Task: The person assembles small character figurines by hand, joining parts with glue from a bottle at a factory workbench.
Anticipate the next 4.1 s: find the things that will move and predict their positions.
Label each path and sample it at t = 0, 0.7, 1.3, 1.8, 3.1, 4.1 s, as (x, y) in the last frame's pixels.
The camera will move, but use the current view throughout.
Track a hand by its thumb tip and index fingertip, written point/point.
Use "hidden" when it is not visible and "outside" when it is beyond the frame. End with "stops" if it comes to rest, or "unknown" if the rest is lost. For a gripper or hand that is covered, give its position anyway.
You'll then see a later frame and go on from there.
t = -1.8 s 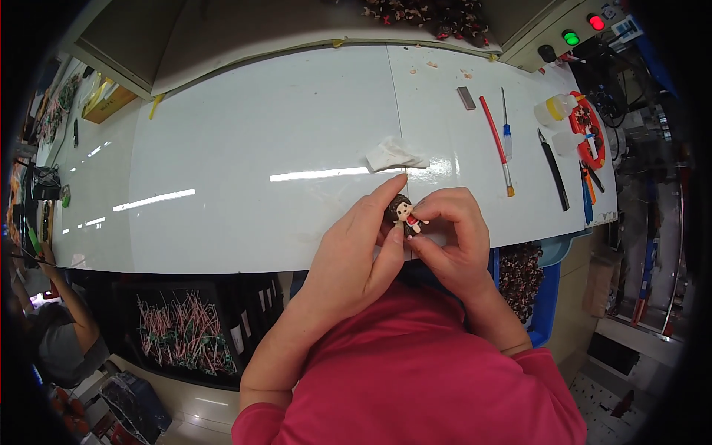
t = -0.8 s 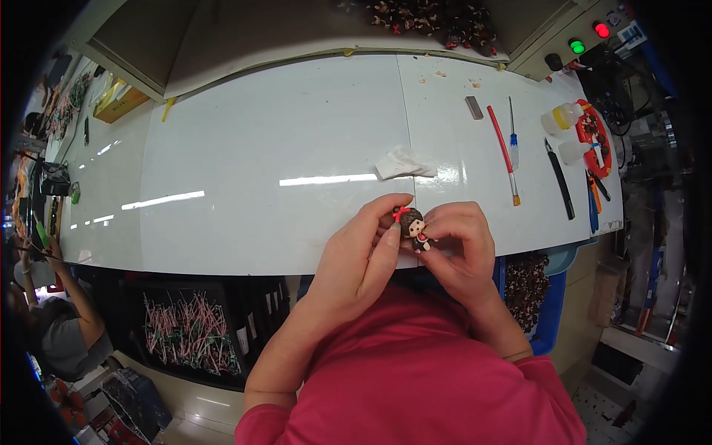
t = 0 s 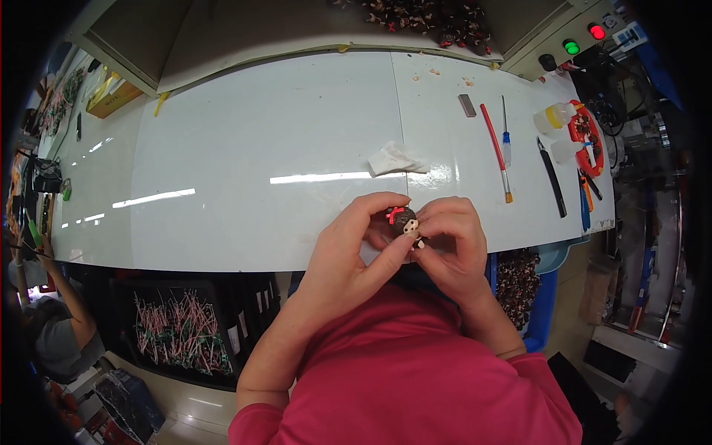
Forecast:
small brown character figurine with red bow: (408, 226) (408, 217) (402, 218) (410, 217) (448, 220) (403, 208)
left hand: (401, 236)/(401, 198) (394, 222)/(403, 189) (400, 225)/(408, 195) (401, 227)/(409, 185) (464, 208)/(439, 182) (416, 218)/(415, 179)
right hand: (408, 244)/(422, 225) (407, 244)/(431, 217) (401, 245)/(424, 224) (414, 240)/(438, 216) (437, 236)/(462, 214) (512, 250)/(518, 240)

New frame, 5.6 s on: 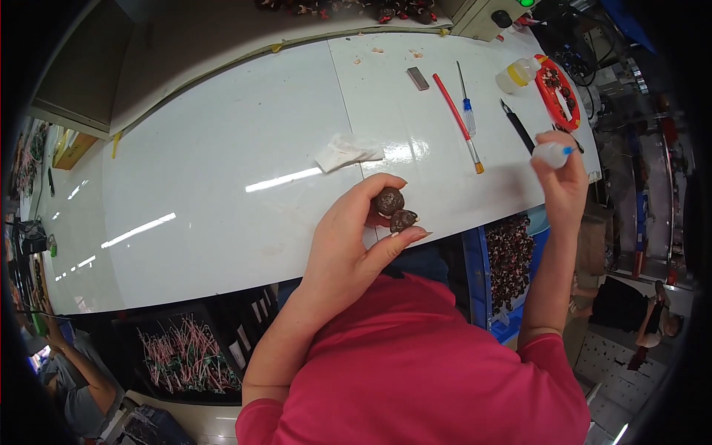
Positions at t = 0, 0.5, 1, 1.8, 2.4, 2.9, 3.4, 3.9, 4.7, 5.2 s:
small brown character figurine with red bow: hidden (398, 212) (397, 213) (393, 214) (361, 223) (325, 227) (393, 215) (417, 201) (410, 205) (402, 200)
clear glue bottle with blue needle tip: (551, 156) (483, 209) (469, 211) (525, 170) (551, 113) (537, 102) stops
right hand: (536, 153)/(544, 135) (468, 241)/(479, 193) (460, 238)/(473, 197) (507, 190)/(508, 162) (540, 112)/(539, 103) (525, 103)/(530, 99) (428, 231)/(449, 169) (412, 234)/(436, 173) (411, 228)/(428, 180) (421, 217)/(436, 174)

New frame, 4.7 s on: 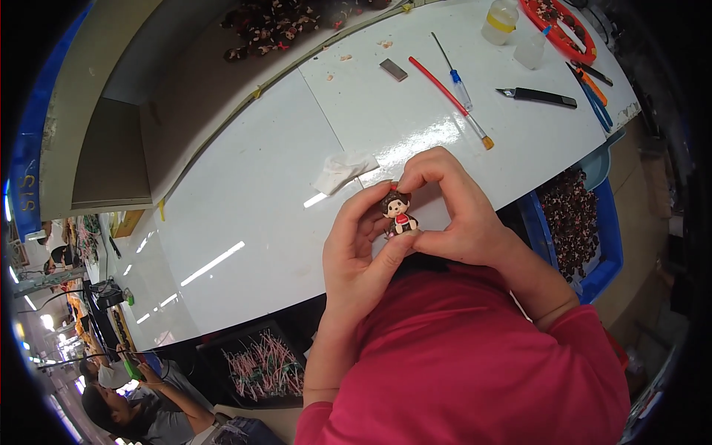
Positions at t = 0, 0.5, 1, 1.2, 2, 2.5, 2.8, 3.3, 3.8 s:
small brown character figurine with red bow: (398, 214) (386, 212) (401, 213) (401, 215) (402, 225) (404, 225) (398, 226) stops
clear glue bottle with blue needle tip: (531, 50) (531, 50) (539, 47) (545, 48) (481, 207) (482, 209) (552, 103) (536, 42) (524, 51)
left hand: (410, 235)/(381, 184) (401, 227)/(369, 173) (417, 234)/(390, 183) (420, 237)/(398, 188) (419, 246)/(399, 196) (421, 245)/(399, 196) (418, 247)/(397, 201) (418, 245)/(396, 202) (417, 250)/(397, 207)
right hand: (409, 233)/(406, 185) (413, 222)/(408, 178) (532, 51)/(544, 38) (530, 63)/(540, 61) (480, 238)/(487, 189) (479, 241)/(490, 193) (540, 140)/(535, 105) (527, 49)/(532, 38) (430, 251)/(414, 159)

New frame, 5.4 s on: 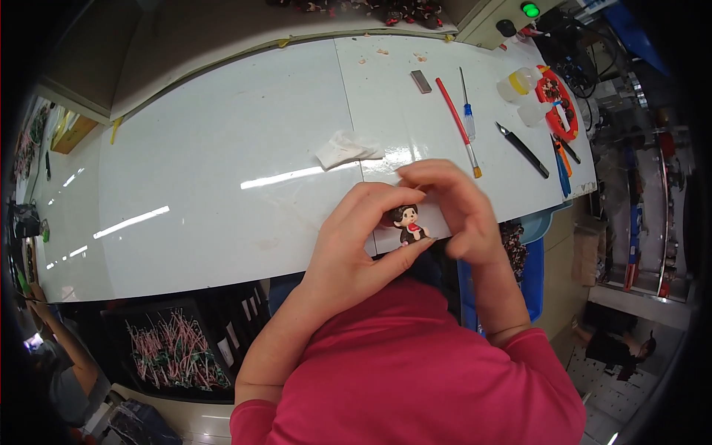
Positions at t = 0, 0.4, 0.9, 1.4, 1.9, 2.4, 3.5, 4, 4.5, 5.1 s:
small brown character figurine with red bow: (408, 224) (410, 226) (409, 223) (408, 219) (412, 225) (407, 207) (439, 218) (427, 204) (423, 202) (414, 190)
crumpled white tissue: (346, 150) (341, 157) (387, 242) (409, 235) (436, 193) (388, 144) stops
left hand: (419, 241)/(418, 196) (421, 244)/(418, 202) (420, 243)/(414, 206) (420, 242)/(417, 201) (423, 243)/(419, 202) (418, 230)/(400, 177) (436, 235)/(409, 150) (429, 210)/(402, 178) (422, 208)/(396, 184) (418, 192)/(390, 171)
right hand: (418, 250)/(410, 173) (368, 155)/(350, 137) (420, 229)/(412, 218) (437, 223)/(435, 211) (454, 188)/(452, 178) (447, 198)/(442, 176) (435, 215)/(438, 201) (436, 212)/(448, 205) (430, 216)/(442, 207) (421, 205)/(432, 196)

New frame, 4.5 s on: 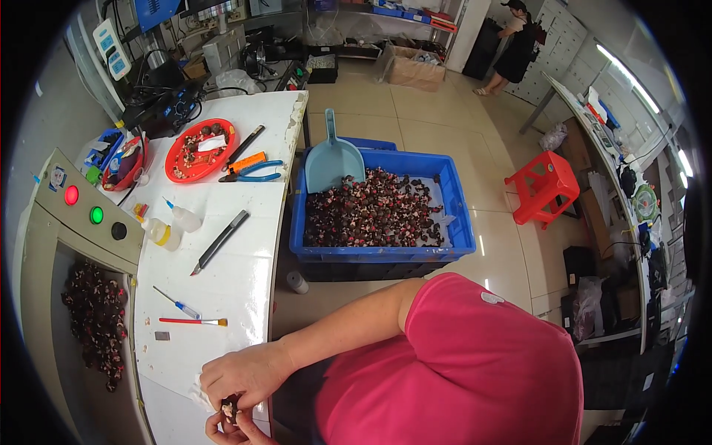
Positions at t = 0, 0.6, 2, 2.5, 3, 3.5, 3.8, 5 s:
left hand: (233, 411)/(221, 412) (225, 408)/(216, 409) (250, 402)/(219, 404) (252, 411)/(223, 413) stops

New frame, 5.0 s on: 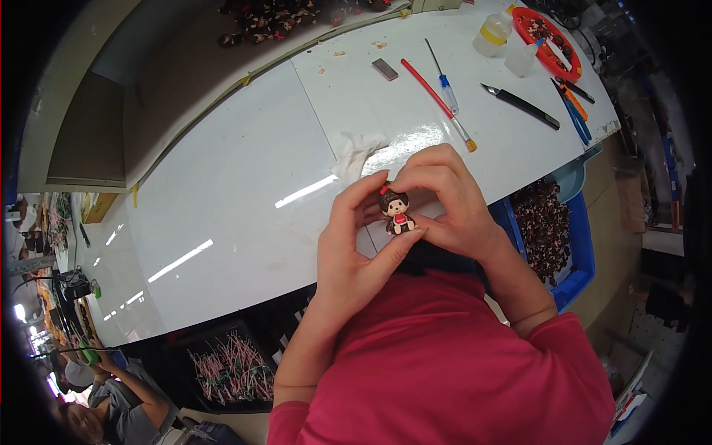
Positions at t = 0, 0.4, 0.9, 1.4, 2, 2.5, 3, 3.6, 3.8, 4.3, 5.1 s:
small brown character figurine with red bow: (397, 211) (384, 203) (378, 201) (377, 204) (377, 208) (382, 207) (387, 202) (382, 199) (384, 200) (391, 210) (385, 193)
left hand: (415, 234)/(383, 179) (399, 228)/(372, 171) (370, 215)/(358, 174) (387, 217)/(365, 183) (377, 217)/(373, 185) (377, 213)/(372, 183) (372, 204)/(381, 174) (361, 204)/(372, 170) (365, 207)/(372, 173) (372, 215)/(379, 183) (362, 197)/(380, 166)
right hand: (407, 208)/(400, 184) (399, 224)/(393, 206) (391, 225)/(394, 208) (399, 233)/(400, 213) (401, 234)/(398, 217) (404, 231)/(401, 215) (409, 230)/(409, 215) (407, 222)/(400, 209) (417, 221)/(405, 207) (422, 227)/(413, 215) (410, 221)/(406, 204)

